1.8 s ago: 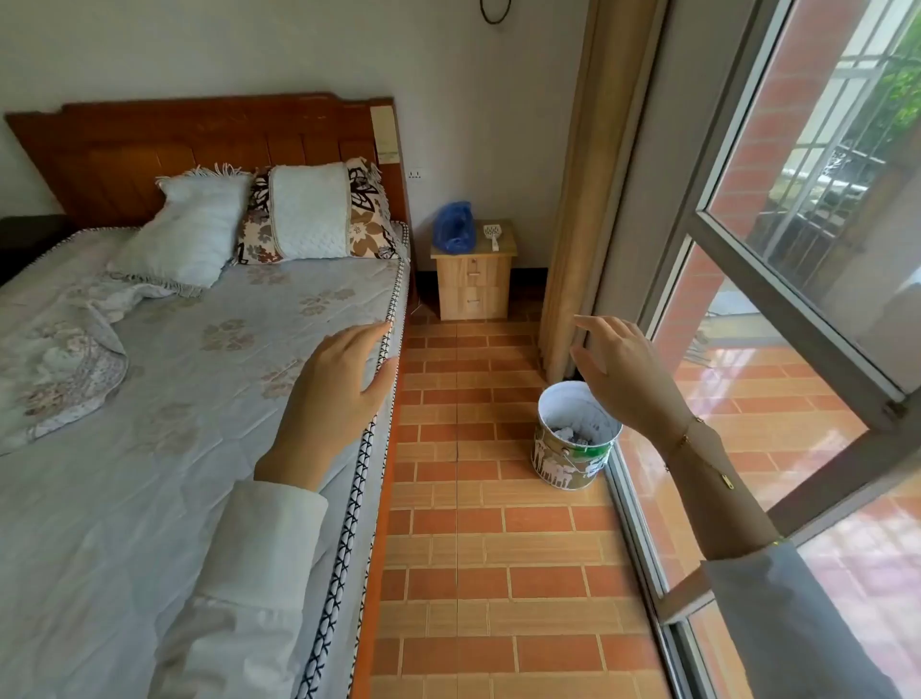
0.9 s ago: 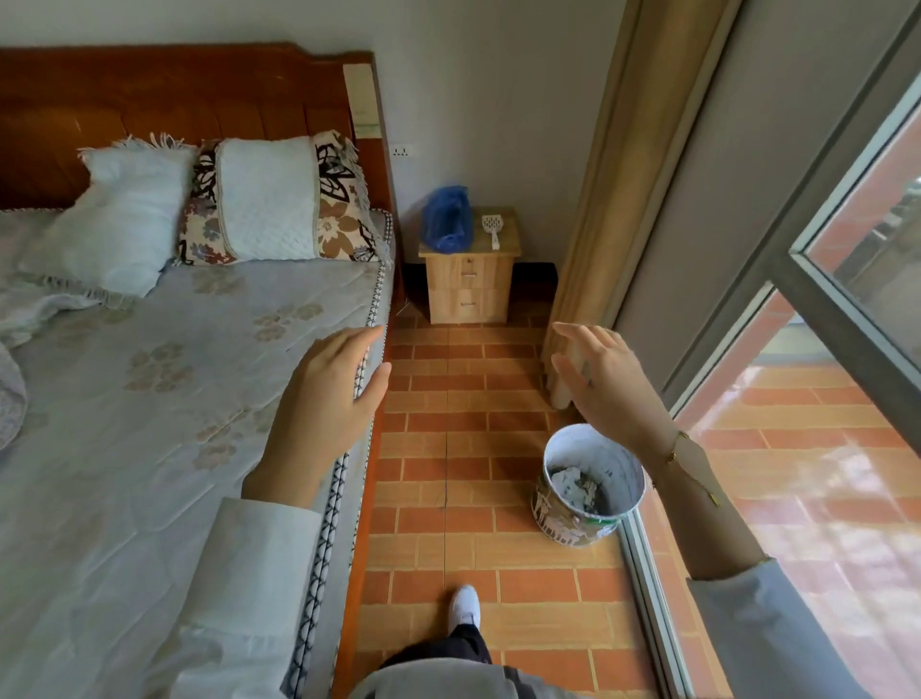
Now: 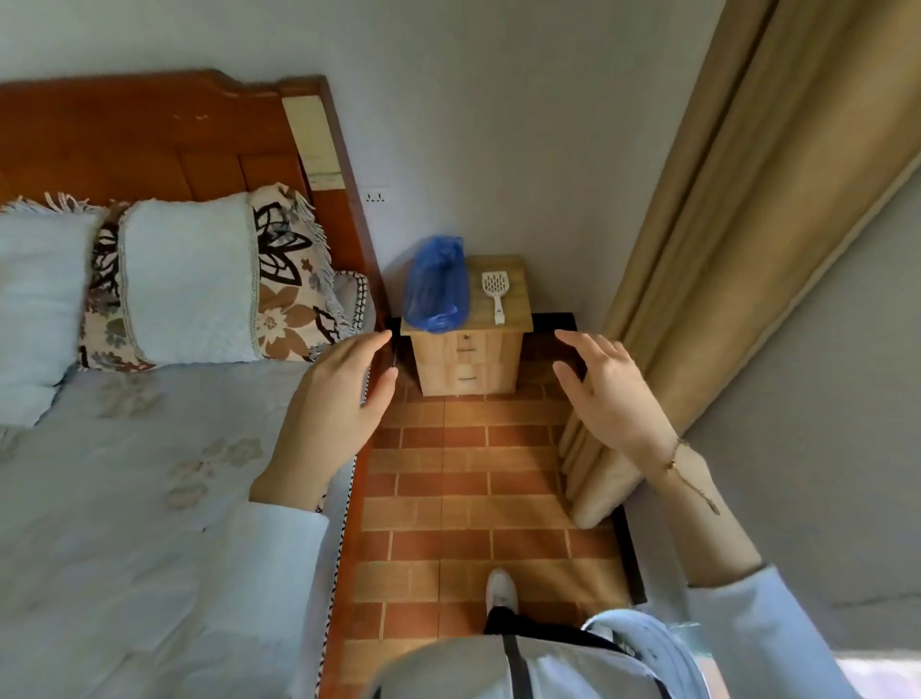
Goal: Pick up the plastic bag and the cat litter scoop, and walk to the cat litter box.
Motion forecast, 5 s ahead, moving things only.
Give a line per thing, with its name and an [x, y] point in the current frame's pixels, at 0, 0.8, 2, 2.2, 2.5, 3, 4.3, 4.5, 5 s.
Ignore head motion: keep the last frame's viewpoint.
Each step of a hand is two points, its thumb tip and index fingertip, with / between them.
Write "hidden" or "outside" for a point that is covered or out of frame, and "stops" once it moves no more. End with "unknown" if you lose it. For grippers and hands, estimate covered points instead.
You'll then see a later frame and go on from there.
blue plastic bag: [436, 285] [436, 285] [435, 278] [433, 283] [435, 288] [430, 260] [400, 247] [398, 266] [382, 369]
white slotted litter scoop: [497, 293] [497, 293] [494, 288] [497, 294] [496, 297] [491, 258] [401, 220] [380, 243] [328, 359]
left hand: [391, 371]/[386, 333] [414, 211]/[408, 201] [423, 299]/[426, 324] [428, 309]/[426, 332] [432, 322]/[424, 331] [418, 268]/[409, 274] [402, 262]/[393, 263] [407, 285]/[397, 291] [429, 411]/[411, 421]
right hand: [561, 365]/[563, 332] [509, 201]/[508, 192] [489, 286]/[497, 291] [487, 298]/[498, 298] [492, 301]/[500, 299] [490, 259]/[492, 261] [415, 216]/[421, 214] [398, 237]/[402, 236] [353, 346]/[355, 342]

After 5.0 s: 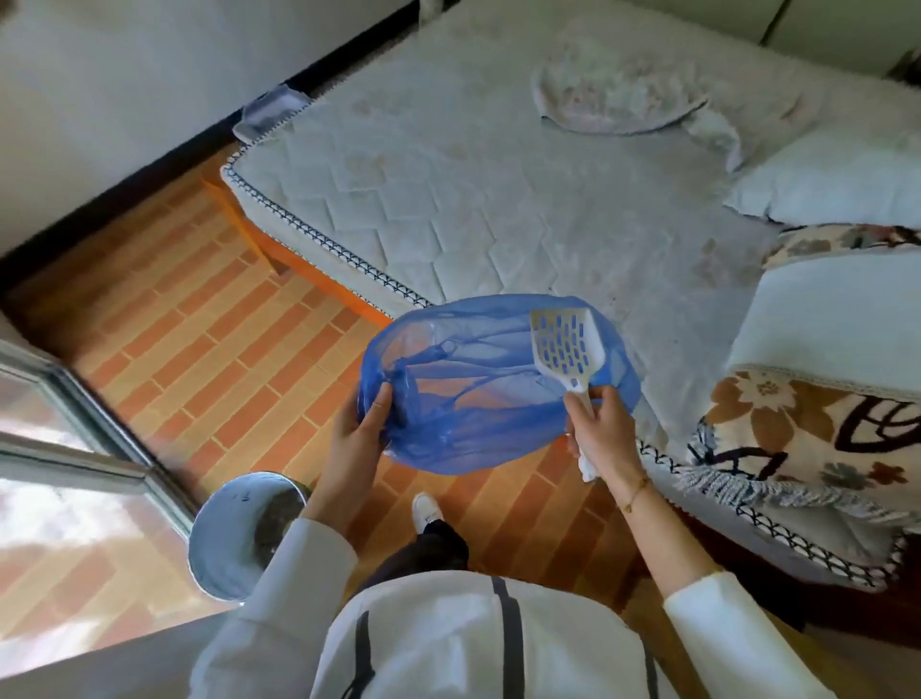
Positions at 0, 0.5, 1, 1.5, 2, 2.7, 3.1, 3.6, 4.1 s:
blue plastic bag: [482, 380] [299, 283] [178, 208] [55, 106] outside outside outside outside outside
white slotted litter scoop: [573, 369] [373, 256] [257, 173] [140, 76] [72, 25] outside outside outside outside
left hand: [389, 388]/[399, 373] [197, 298]/[208, 291] [90, 213]/[102, 214] outside outside outside outside outside outside
right hand: [568, 395]/[576, 402] [373, 277]/[384, 285] [262, 187]/[272, 193] [149, 90]/[163, 95] [78, 38]/[86, 42] outside outside outside outside

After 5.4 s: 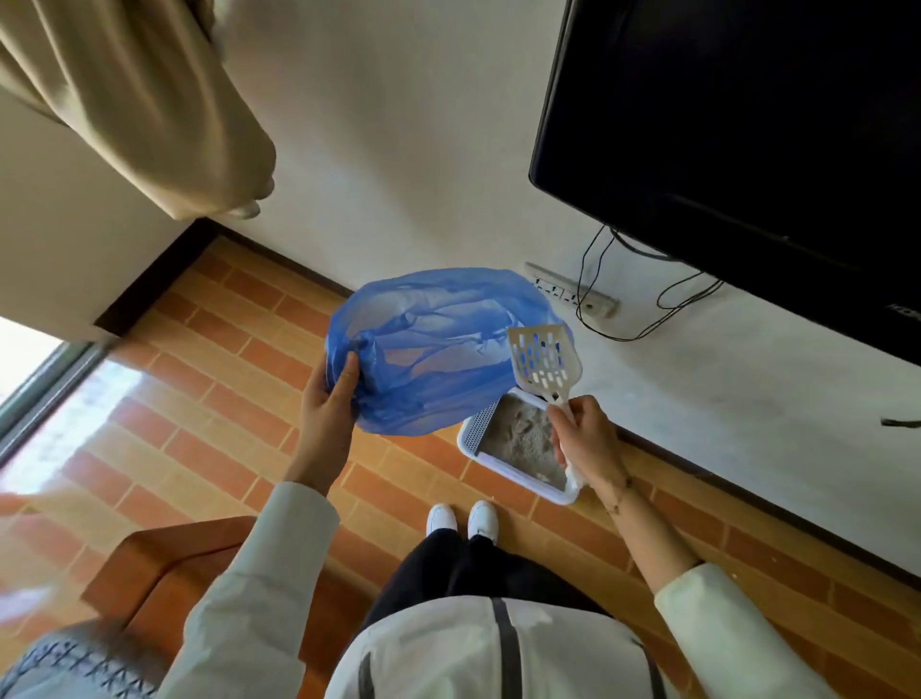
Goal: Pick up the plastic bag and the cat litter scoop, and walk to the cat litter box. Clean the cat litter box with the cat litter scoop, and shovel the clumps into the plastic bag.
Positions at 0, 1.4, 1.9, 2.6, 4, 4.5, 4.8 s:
blue plastic bag: [439, 347] [412, 390] [424, 400] [429, 415] stops
white slotted litter scoop: [550, 380] [462, 393] [454, 402] [475, 412] [515, 447] [495, 436] [512, 438]
left hand: [353, 355]/[368, 340] [369, 410]/[372, 400] [392, 424]/[394, 417] [423, 448]/[391, 425] [474, 436]/[475, 419] stops
right hand: [551, 408]/[559, 415] [466, 407]/[472, 409] [458, 414]/[463, 415] [477, 425]/[481, 424] [520, 453]/[524, 454] [498, 444]/[505, 446] [518, 448]/[523, 452]

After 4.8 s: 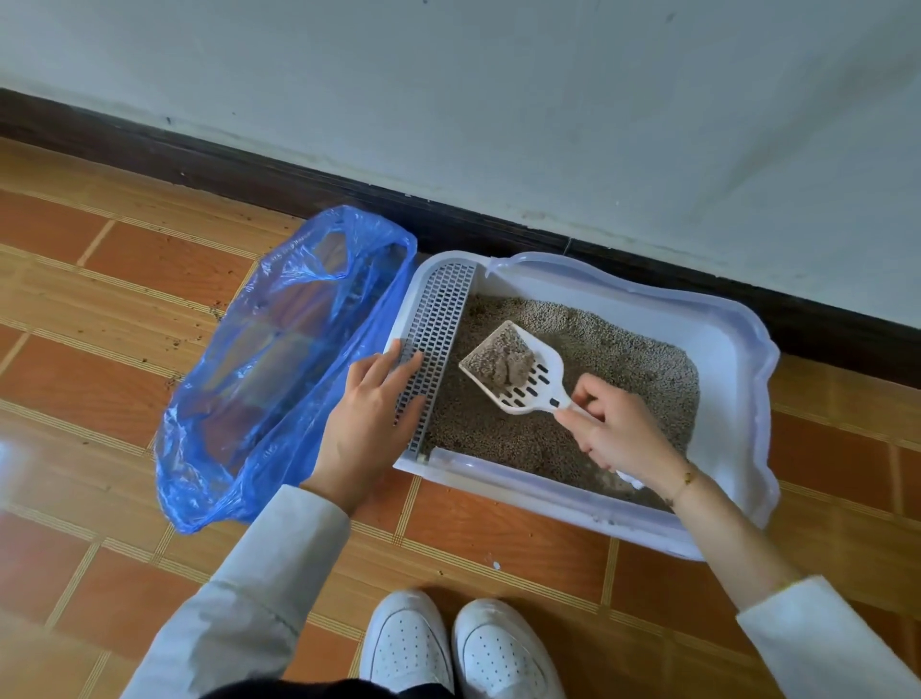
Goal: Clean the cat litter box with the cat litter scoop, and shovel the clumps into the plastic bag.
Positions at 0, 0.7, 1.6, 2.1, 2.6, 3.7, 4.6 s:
white slotted litter scoop: [532, 383] [561, 366] [376, 315] [325, 313] [487, 303] [522, 341] [483, 377]
small gray litter clump: [512, 368] [557, 344] [393, 289] [315, 346] stops
left hand: [421, 399]/[419, 355] [422, 397]/[418, 358] [346, 408]/[320, 382] [356, 405]/[342, 388] [395, 394]/[361, 356] [409, 391]/[391, 344] [411, 392]/[392, 343]
right hand: [557, 410]/[576, 419] [581, 395]/[601, 408] [415, 341]/[431, 338] [381, 323]/[360, 303] [513, 340]/[520, 342] [540, 361]/[546, 363] [506, 395]/[516, 398]

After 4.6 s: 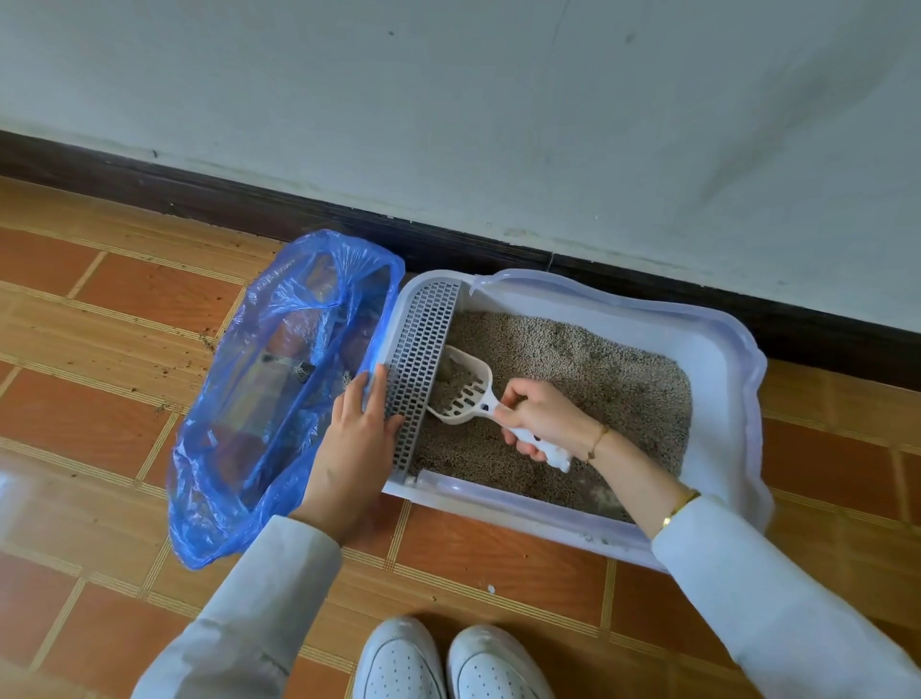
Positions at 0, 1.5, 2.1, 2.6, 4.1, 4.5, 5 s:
white slotted litter scoop: [471, 395] [475, 344] [326, 349] [391, 319] [516, 373] [533, 364] [479, 341]
large gray litter clump: hidden [475, 323] [337, 344] [282, 427] stops
left hand: [397, 414]/[377, 364] [393, 420]/[372, 368] [370, 429]/[340, 391] [380, 423]/[349, 380] [398, 413]/[369, 365] stops
right hand: [494, 413]/[505, 415] [508, 375]/[518, 384] [370, 360]/[355, 335] [427, 347]/[440, 348] [543, 398]/[555, 408] [558, 395]/[566, 408] [510, 373]/[519, 383]

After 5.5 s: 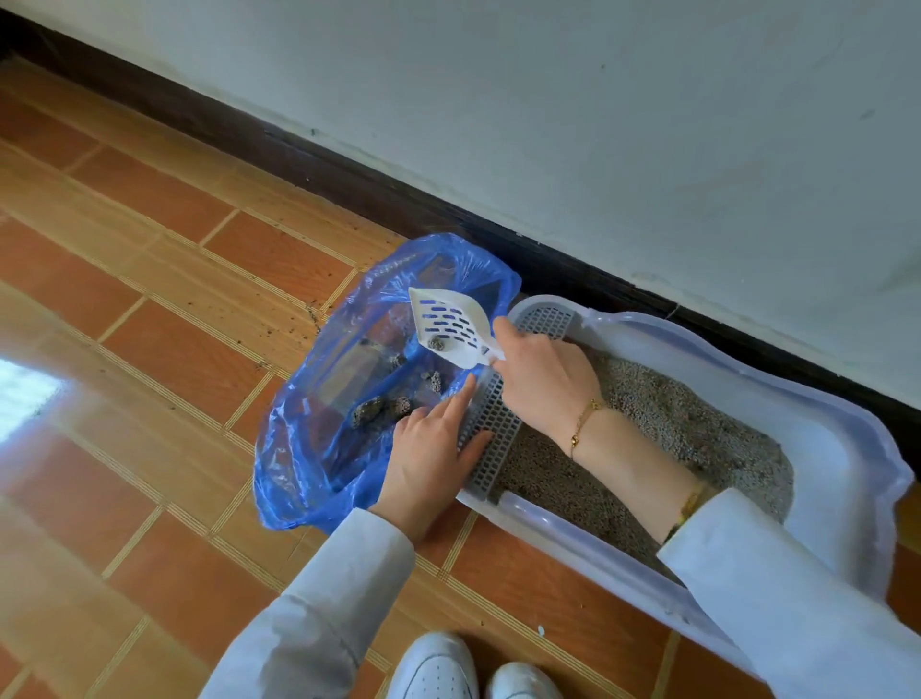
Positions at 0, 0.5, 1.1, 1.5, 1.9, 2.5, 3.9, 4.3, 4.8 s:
white slotted litter scoop: [465, 336] [496, 316] [691, 506] [695, 549] [617, 521] [647, 458] [646, 395] [495, 336] [438, 330]
right hand: [498, 353]/[497, 329] [528, 348]/[536, 338] [733, 528]/[755, 532] [733, 563]/[752, 565] [629, 538]/[649, 544] [679, 501]/[692, 511] [675, 438]/[683, 450] [530, 367]/[548, 371] [509, 362]/[486, 336]

